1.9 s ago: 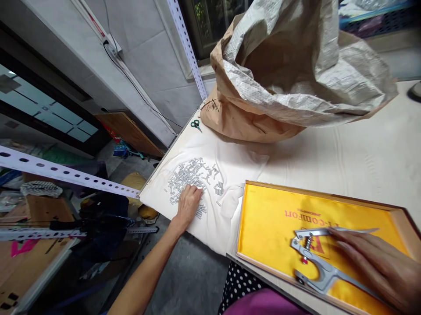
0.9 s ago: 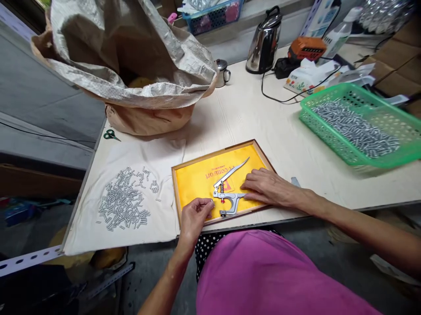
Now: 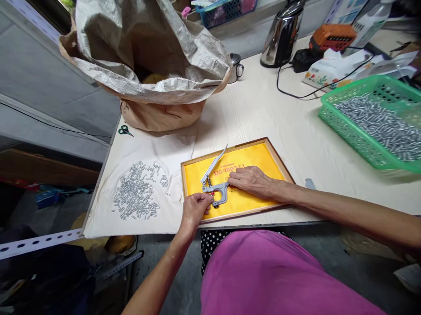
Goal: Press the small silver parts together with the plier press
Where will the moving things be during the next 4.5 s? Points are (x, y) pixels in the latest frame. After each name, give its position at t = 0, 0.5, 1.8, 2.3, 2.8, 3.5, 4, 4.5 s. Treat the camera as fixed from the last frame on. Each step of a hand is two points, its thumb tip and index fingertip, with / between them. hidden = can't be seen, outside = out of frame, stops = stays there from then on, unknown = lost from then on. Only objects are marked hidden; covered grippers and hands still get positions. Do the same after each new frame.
silver plier press: (220, 187) (220, 188) (221, 188) (222, 189) (229, 184) (217, 196) (226, 184) (222, 183)
small silver pin: (213, 197) (214, 198) (215, 200) hidden hidden hidden (215, 208) (215, 208)
left hand: (217, 195)/(212, 200) (216, 197)/(213, 200) (217, 197)/(215, 204) (225, 194)/(215, 179) (229, 190)/(226, 175) (211, 173)/(214, 168) (167, 198)/(170, 200) (189, 191)/(191, 191)
right hand: (232, 182)/(233, 184) (233, 183)/(235, 186) (228, 189)/(221, 163) (229, 189)/(225, 171) (237, 177)/(234, 176) (236, 188)/(235, 192) (248, 182)/(248, 185) (239, 183)/(239, 185)

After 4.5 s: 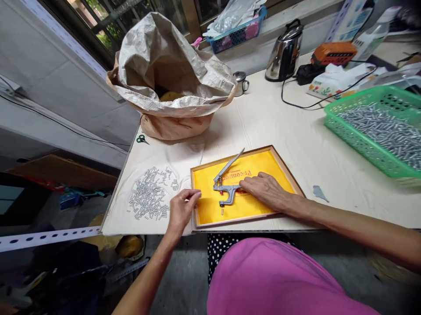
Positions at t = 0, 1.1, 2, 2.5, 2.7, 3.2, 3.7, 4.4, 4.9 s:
silver plier press: (230, 188) (229, 189) (229, 190) (230, 190) (230, 190) (230, 190) (235, 193) (229, 196) (231, 197)
small silver pin: (199, 192) (221, 198) (222, 199) (222, 199) (223, 199) (222, 199) hidden hidden hidden
left hand: (199, 194)/(200, 194) (222, 196)/(220, 199) (224, 200)/(219, 205) (224, 199)/(220, 204) (225, 200)/(219, 205) (224, 198)/(220, 204) (235, 193)/(235, 175) (232, 184)/(230, 174) (177, 173)/(179, 174)
right hand: (245, 188)/(245, 190) (246, 186)/(242, 187) (245, 189)/(241, 190) (239, 191)/(237, 179) (239, 192)/(231, 170) (238, 188)/(233, 170) (240, 190)/(230, 173) (242, 190)/(237, 182) (247, 194)/(251, 198)

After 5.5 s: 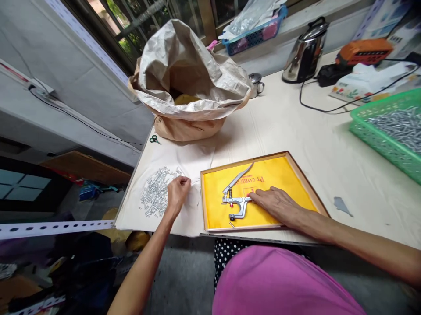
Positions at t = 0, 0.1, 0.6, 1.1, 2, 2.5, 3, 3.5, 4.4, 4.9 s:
silver plier press: (240, 200) (240, 200) (240, 201) (239, 202) (240, 202) (248, 198) (242, 201) (252, 202) (244, 193) (241, 190)
small silver pin: (190, 181) (207, 193) (232, 211) (233, 212) (233, 214) hidden hidden hidden (224, 208) hidden
left hand: (189, 181)/(191, 183) (207, 192)/(206, 194) (235, 208)/(231, 213) (234, 211)/(230, 217) (231, 210)/(230, 219) (248, 199)/(248, 182) (251, 193)/(251, 184) (243, 171)/(247, 171) (183, 183)/(184, 184) (233, 196)/(228, 197)
right hand: (261, 202)/(252, 202) (260, 203)/(252, 203) (258, 202)/(252, 202) (258, 203)/(252, 203) (253, 204)/(246, 181) (254, 199)/(248, 182) (256, 198)/(251, 179) (271, 198)/(269, 202) (264, 192)/(264, 196) (261, 188)/(260, 191)

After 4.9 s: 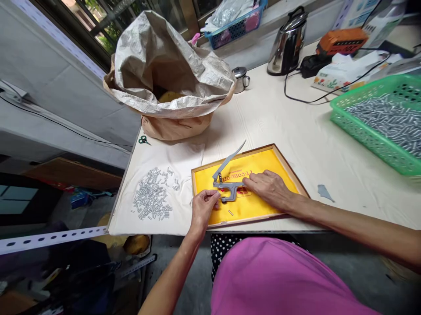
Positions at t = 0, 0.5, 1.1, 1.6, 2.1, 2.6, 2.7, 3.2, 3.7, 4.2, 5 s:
silver plier press: (231, 186) (230, 186) (230, 189) (231, 188) (231, 188) (231, 188) (231, 188) (240, 185) (233, 195) (236, 194) (233, 187)
small silver pin: (218, 193) (223, 196) (224, 198) (223, 198) (224, 198) (224, 199) hidden hidden hidden hidden (229, 207)
left hand: (223, 192)/(218, 194) (226, 193)/(221, 196) (228, 197)/(223, 202) (228, 197)/(223, 201) (229, 197)/(223, 201) (223, 194)/(220, 195) (231, 195)/(225, 180) (241, 189)/(237, 178) (229, 175)/(229, 179) (203, 169)/(207, 166) (173, 181)/(177, 181)
right hand: (250, 182)/(249, 185) (248, 183)/(247, 186) (248, 186)/(246, 189) (239, 190)/(233, 170) (238, 190)/(231, 167) (238, 188)/(234, 170) (238, 187)/(233, 171) (247, 180)/(245, 175) (246, 187)/(246, 185) (256, 192)/(258, 196) (252, 189)/(255, 193)

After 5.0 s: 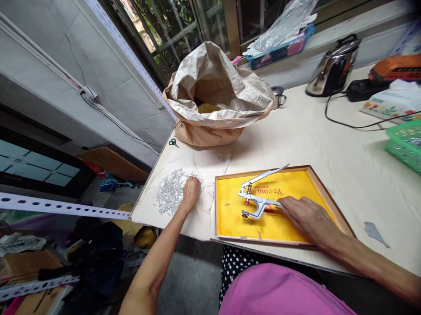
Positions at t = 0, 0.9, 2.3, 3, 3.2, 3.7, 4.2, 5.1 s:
small silver pin: hidden (239, 199) (245, 204) (243, 205) (244, 206) (244, 208) (244, 208) hidden
left hand: (196, 183)/(199, 184) (244, 201)/(237, 200) (247, 204)/(244, 208) (245, 206)/(241, 211) (243, 206)/(241, 212) (244, 207)/(242, 213) (243, 205)/(241, 211) (263, 204)/(259, 195)
right hand: (281, 207)/(283, 212) (277, 201)/(275, 205) (277, 201)/(274, 204) (274, 202)/(272, 203) (265, 205)/(263, 187) (264, 208)/(258, 181) (263, 205)/(261, 184) (270, 199)/(268, 197)

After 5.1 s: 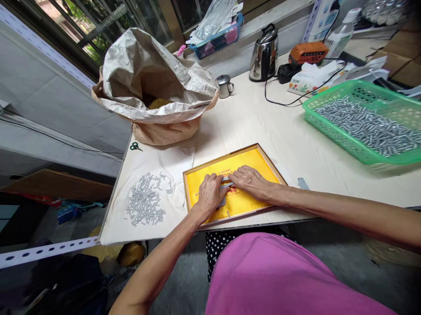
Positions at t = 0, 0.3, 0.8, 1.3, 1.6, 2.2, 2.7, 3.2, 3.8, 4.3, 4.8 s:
left hand: (228, 188)/(224, 181) (217, 176)/(219, 175) (174, 196)/(177, 196) (172, 189)/(172, 188) (172, 192)/(171, 192) (166, 183)/(170, 184) (211, 191)/(211, 194) (213, 193)/(213, 197) stops
right hand: (233, 182)/(232, 180) (234, 187)/(232, 187) (246, 181)/(245, 183) (238, 181)/(238, 181) (234, 183)/(236, 184) (237, 179)/(235, 182) (236, 182)/(234, 185) (236, 181)/(235, 185) (233, 184)/(232, 180) (229, 186)/(218, 164) (231, 186)/(225, 167)

